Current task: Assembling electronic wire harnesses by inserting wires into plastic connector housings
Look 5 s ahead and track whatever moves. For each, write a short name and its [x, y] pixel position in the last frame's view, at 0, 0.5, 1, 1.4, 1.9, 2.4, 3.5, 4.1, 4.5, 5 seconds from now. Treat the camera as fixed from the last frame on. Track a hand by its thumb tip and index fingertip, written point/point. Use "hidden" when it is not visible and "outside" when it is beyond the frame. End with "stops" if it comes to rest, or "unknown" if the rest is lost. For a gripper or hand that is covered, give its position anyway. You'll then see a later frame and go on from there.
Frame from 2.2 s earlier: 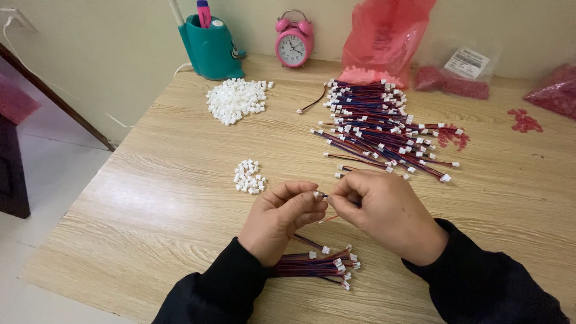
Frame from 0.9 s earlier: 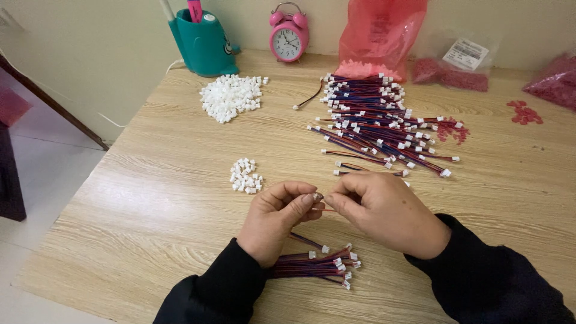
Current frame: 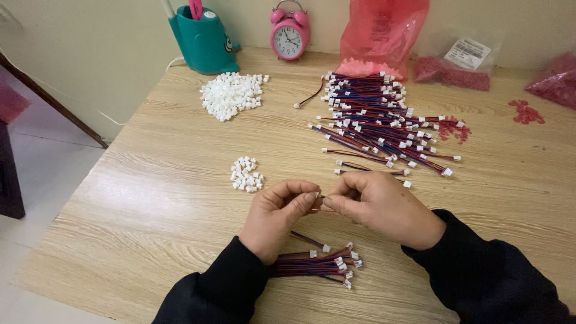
red and blue wire harness: [351, 195] [353, 193] [352, 192] [354, 195] [356, 195] [353, 196] [346, 194] [346, 194] [344, 197] [358, 177]
small white connector housing: [318, 194] [317, 193] [319, 194] [320, 198] [319, 196] [321, 197] [312, 192] [312, 193] [313, 195] [331, 171]
left hand: [314, 195]/[317, 187] [315, 194]/[313, 178] [315, 194]/[317, 187] [317, 198]/[319, 191] [314, 194]/[319, 191] [320, 198]/[322, 199] [306, 188]/[308, 180] [307, 188]/[311, 181] [308, 190]/[311, 182] [304, 204]/[304, 185]
right hand: [328, 202]/[327, 203] [330, 199]/[330, 202] [330, 198]/[332, 202] [330, 203]/[331, 204] [331, 200]/[328, 202] [330, 201]/[329, 203] [329, 197]/[339, 203] [332, 197]/[339, 202] [325, 197]/[332, 206] [343, 179]/[349, 175]

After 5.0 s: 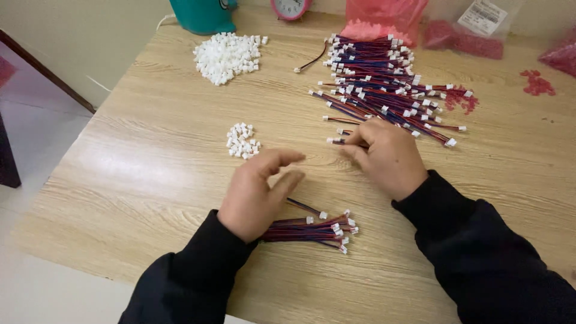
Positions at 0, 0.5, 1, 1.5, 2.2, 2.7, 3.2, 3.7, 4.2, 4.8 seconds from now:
red and blue wire harness: [301, 205] [301, 210] [302, 190] [321, 169] [351, 180] [352, 179] [325, 204] [339, 176] [346, 177] [363, 186]
small white connector housing: hidden hidden hidden hidden hidden hidden hidden hidden [258, 148] [311, 179]
left hand: [302, 174]/[302, 154] [295, 202]/[293, 196] [318, 189]/[315, 173] [283, 169]/[281, 181] [306, 177]/[308, 170] [308, 173]/[311, 170] [293, 200]/[293, 206] [268, 143]/[258, 133] [272, 145]/[267, 146] [301, 172]/[312, 168]
right hand: [343, 150]/[349, 145] [316, 214]/[319, 208] [324, 183]/[320, 185] [368, 154]/[362, 164] [326, 177]/[331, 189] [334, 168]/[323, 175] [308, 201]/[316, 209] [324, 177]/[327, 187] [323, 178]/[327, 187] [329, 185]/[335, 198]

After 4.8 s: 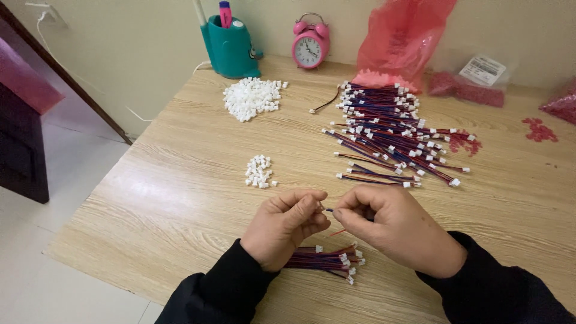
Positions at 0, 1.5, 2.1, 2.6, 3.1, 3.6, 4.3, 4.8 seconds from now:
red and blue wire harness: [364, 213] [365, 212] [364, 212] [361, 206] [352, 208] [358, 206] [358, 206] [350, 196]
small white connector housing: [320, 207] [325, 207] [329, 210] [327, 200] [316, 197] [324, 202] [325, 202] [318, 192]
left hand: [311, 200]/[322, 197] [318, 205]/[325, 206] [323, 210]/[326, 212] [319, 200]/[321, 205] [310, 196]/[313, 196] [314, 202]/[319, 199] [318, 202]/[322, 201] [312, 189]/[315, 189]
right hand: [336, 213]/[341, 225] [341, 211]/[347, 221] [338, 212]/[348, 223] [334, 204]/[334, 211] [334, 218]/[332, 220] [345, 207]/[352, 213] [346, 208]/[348, 212] [348, 208]/[344, 182]

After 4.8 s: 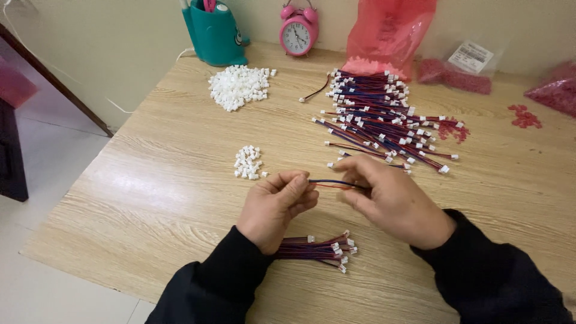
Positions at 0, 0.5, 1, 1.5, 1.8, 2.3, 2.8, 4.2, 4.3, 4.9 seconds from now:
red and blue wire harness: [340, 184] [351, 170] stops
red and blue wire harness: [292, 239] [292, 239] [272, 237] [265, 220] [278, 216] [314, 186] [330, 199] [320, 204] [321, 203] [325, 189]
small white connector housing: [308, 182] [315, 170] [328, 163] stops
left hand: [302, 179]/[305, 178] [288, 191]/[283, 175] [279, 237]/[277, 218] [291, 220]/[281, 191] [309, 204]/[313, 215] [287, 189]/[287, 196] [309, 197]/[310, 200] [294, 199]/[295, 206] [293, 201]/[294, 204] [268, 173]/[266, 169]
right hand: [338, 197]/[334, 171] [366, 180]/[367, 156] [302, 238]/[303, 229] [315, 209]/[324, 208] [321, 211]/[325, 207] [357, 178]/[358, 179] [317, 199]/[320, 203] [309, 204]/[317, 215] [310, 202]/[316, 213] [317, 196]/[319, 206]

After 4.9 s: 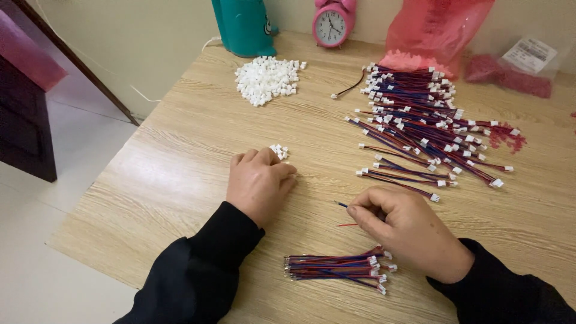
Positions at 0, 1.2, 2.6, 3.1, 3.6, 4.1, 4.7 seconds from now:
red and blue wire harness: [376, 214] [392, 219] [386, 216] [385, 211] [381, 206] [386, 206] [386, 205]
small white connector housing: hidden [340, 210] [344, 210] [347, 207] [339, 197] [343, 200] [344, 200]
left hand: [295, 177]/[293, 173] [335, 213]/[337, 204] [343, 209]/[343, 202] [347, 209]/[345, 202] [335, 197]/[336, 189] [337, 199]/[341, 193] [338, 199]/[339, 193]
right hand: [352, 209]/[353, 219] [362, 217]/[373, 232] [363, 214]/[367, 225] [360, 211]/[360, 218] [361, 217]/[359, 219] [368, 207]/[379, 215] [372, 204]/[383, 213]

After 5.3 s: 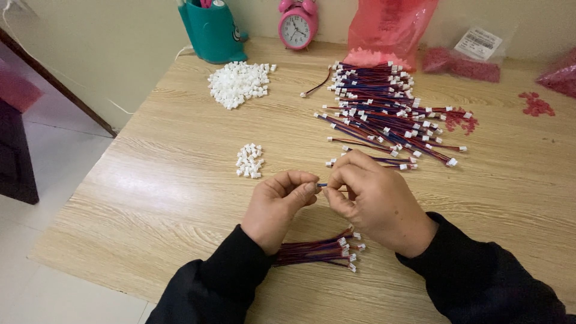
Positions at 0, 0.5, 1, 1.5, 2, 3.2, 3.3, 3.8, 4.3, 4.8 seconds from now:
red and blue wire harness: [345, 189] [333, 178] [355, 189] stops
red and blue wire harness: hidden hidden [328, 246] [338, 235] [333, 235] [351, 213] [350, 210] [349, 211] [352, 205] [364, 206]
small white connector housing: [316, 186] [316, 173] stops
left hand: [314, 185]/[316, 179] [313, 179]/[317, 161] [321, 253]/[309, 249] [316, 243]/[307, 244] [315, 242]/[308, 243] [368, 216]/[375, 206] [362, 213]/[369, 205] [365, 214]/[370, 206] [309, 208]/[312, 207] [331, 206]/[333, 201]
right hand: [328, 188]/[337, 193] [338, 202]/[336, 200] [348, 245]/[348, 239] [362, 226]/[360, 221] [354, 238]/[353, 232] [369, 223]/[367, 206] [375, 226]/[372, 206] [371, 220]/[364, 204] [397, 202]/[391, 199] [343, 206]/[343, 208]

